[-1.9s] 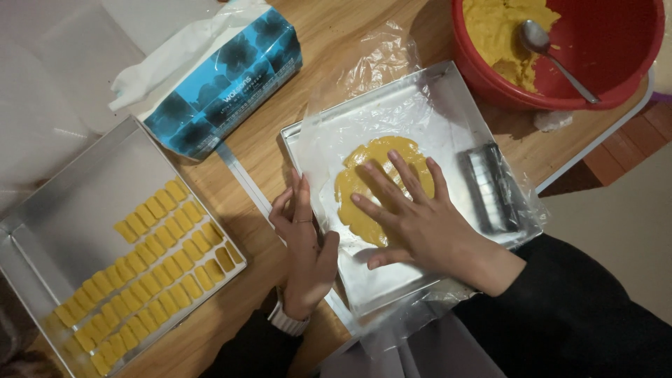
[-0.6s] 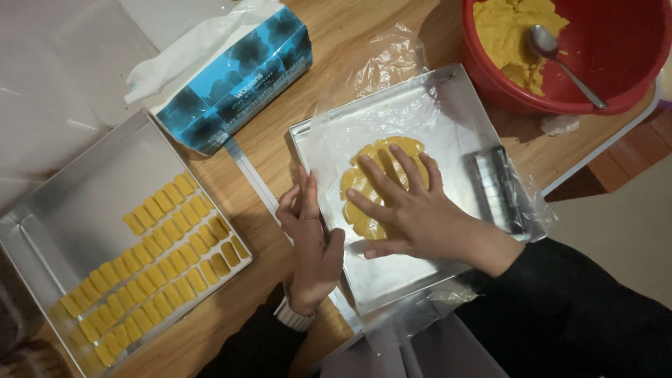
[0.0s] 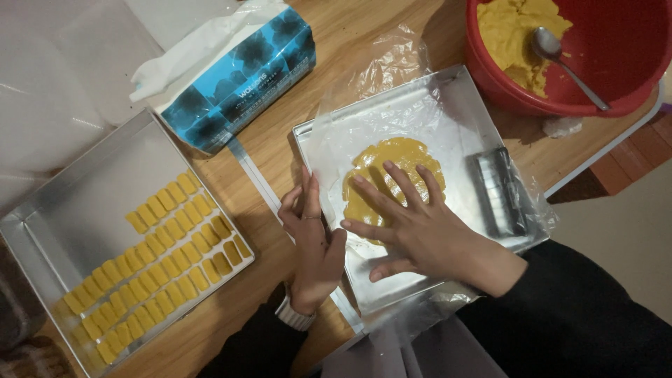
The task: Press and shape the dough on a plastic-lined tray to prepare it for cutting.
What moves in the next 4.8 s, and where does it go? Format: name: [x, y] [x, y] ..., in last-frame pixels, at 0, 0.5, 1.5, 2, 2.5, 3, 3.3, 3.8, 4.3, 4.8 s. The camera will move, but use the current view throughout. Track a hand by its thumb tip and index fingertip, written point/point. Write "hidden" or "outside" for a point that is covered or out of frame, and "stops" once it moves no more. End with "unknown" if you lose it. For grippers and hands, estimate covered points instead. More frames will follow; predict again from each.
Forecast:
left hand: [336, 225]/[313, 173] [332, 235]/[312, 172] [332, 236]/[312, 174] [333, 236]/[313, 175] stops
right hand: [371, 282]/[341, 223] [388, 244]/[386, 167] [411, 229]/[415, 152] [411, 278]/[389, 202] [398, 268]/[376, 228] [365, 219]/[374, 151] [367, 224]/[360, 162] [368, 252]/[349, 186] [402, 252]/[353, 214] [389, 211]/[372, 160]

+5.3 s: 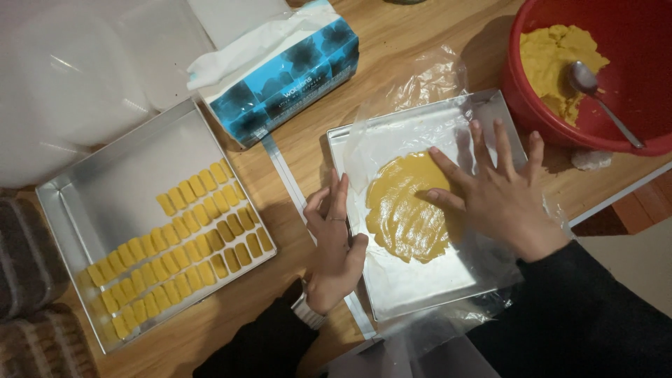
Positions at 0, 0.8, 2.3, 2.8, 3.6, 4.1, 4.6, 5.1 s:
right hand: [424, 195]/[431, 141] [399, 195]/[398, 142] [395, 242]/[399, 173] [400, 299]/[372, 233] [428, 308]/[408, 229] [437, 251]/[456, 168] [436, 305]/[418, 228] [415, 267]/[402, 209]

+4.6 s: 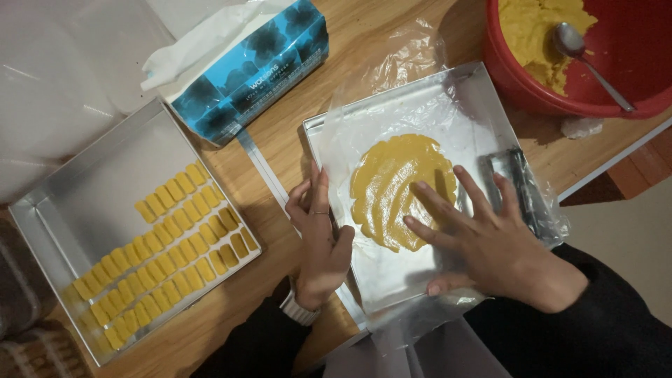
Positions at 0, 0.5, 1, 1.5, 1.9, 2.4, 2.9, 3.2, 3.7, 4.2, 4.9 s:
right hand: [427, 293]/[402, 218] [402, 258]/[383, 201] [414, 219]/[420, 144] [384, 252]/[360, 199] [395, 215]/[390, 150] [404, 238]/[372, 185] [379, 221]/[354, 174] [382, 199]/[371, 135] [404, 176]/[426, 99] [363, 242]/[354, 171] [419, 219]/[418, 141]

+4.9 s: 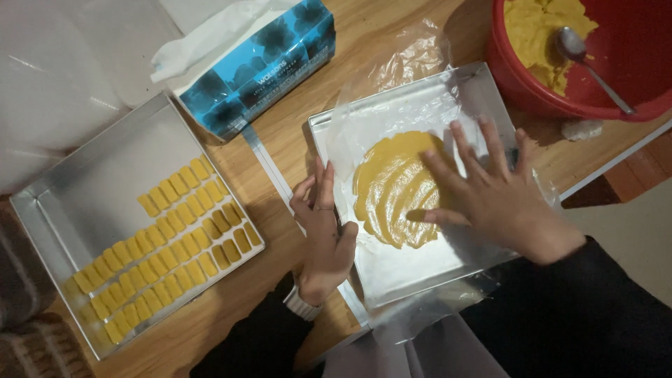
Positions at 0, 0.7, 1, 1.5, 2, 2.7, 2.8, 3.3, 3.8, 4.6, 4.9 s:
right hand: [422, 217]/[423, 141] [421, 296]/[392, 234] [430, 229]/[429, 159] [419, 296]/[391, 252] [394, 263]/[372, 210] [406, 200]/[438, 128] [396, 201]/[419, 130] [386, 299]/[359, 228] [391, 224]/[374, 187] [375, 293]/[359, 211] [393, 235]/[376, 183]

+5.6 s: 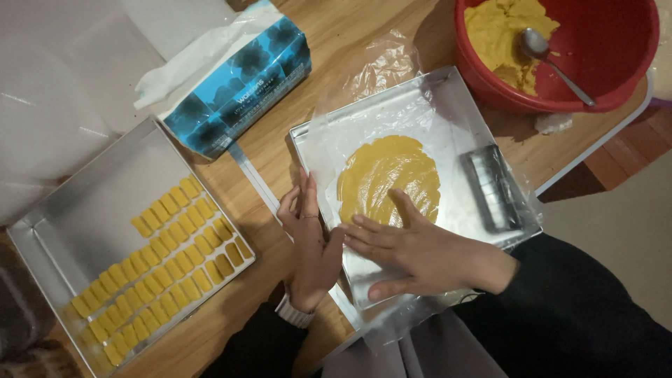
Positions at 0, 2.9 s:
flattened yellow dough: [388, 191] [462, 208]
left hand: [335, 232]/[309, 173] [423, 187]/[403, 114]

